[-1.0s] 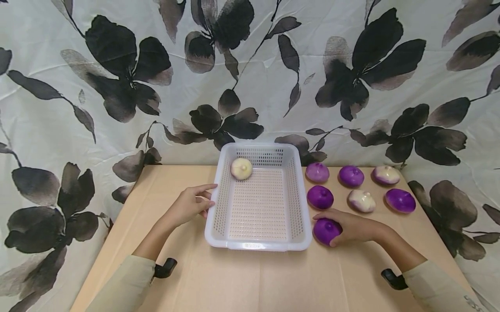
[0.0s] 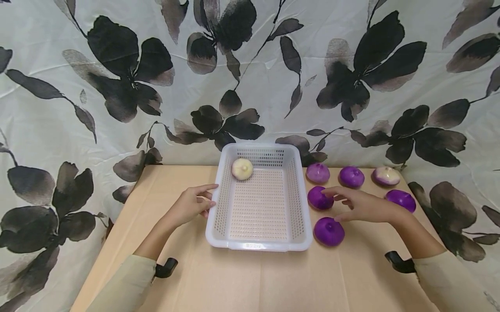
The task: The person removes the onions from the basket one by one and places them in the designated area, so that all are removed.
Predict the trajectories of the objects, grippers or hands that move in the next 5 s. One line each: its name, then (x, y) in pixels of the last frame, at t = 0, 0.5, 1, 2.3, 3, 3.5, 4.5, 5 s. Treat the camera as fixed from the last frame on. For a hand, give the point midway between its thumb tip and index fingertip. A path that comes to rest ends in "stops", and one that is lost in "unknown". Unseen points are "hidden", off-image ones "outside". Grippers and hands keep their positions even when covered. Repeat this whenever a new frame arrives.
white onion with purple base: (242, 169) (242, 169) (242, 169) (242, 169) (242, 170) (248, 157) (283, 146) (313, 157)
right hand: (327, 207) (306, 182) (275, 164) (240, 167) (239, 168) (245, 155) (280, 144) (312, 153)

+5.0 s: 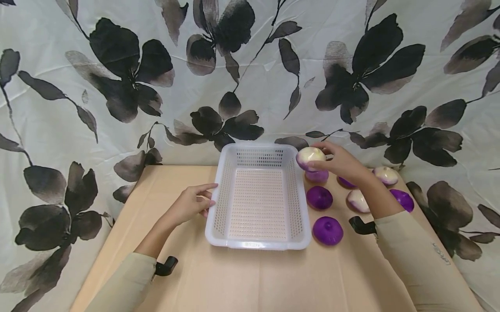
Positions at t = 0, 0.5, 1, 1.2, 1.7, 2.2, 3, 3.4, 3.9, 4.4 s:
white onion with purple base: (311, 159) (338, 179) (361, 206) (366, 222) (369, 234) (370, 233) (369, 230) (371, 230) (373, 231) (375, 233)
right hand: (310, 154) (336, 176) (359, 204) (364, 219) (368, 232) (370, 230) stops

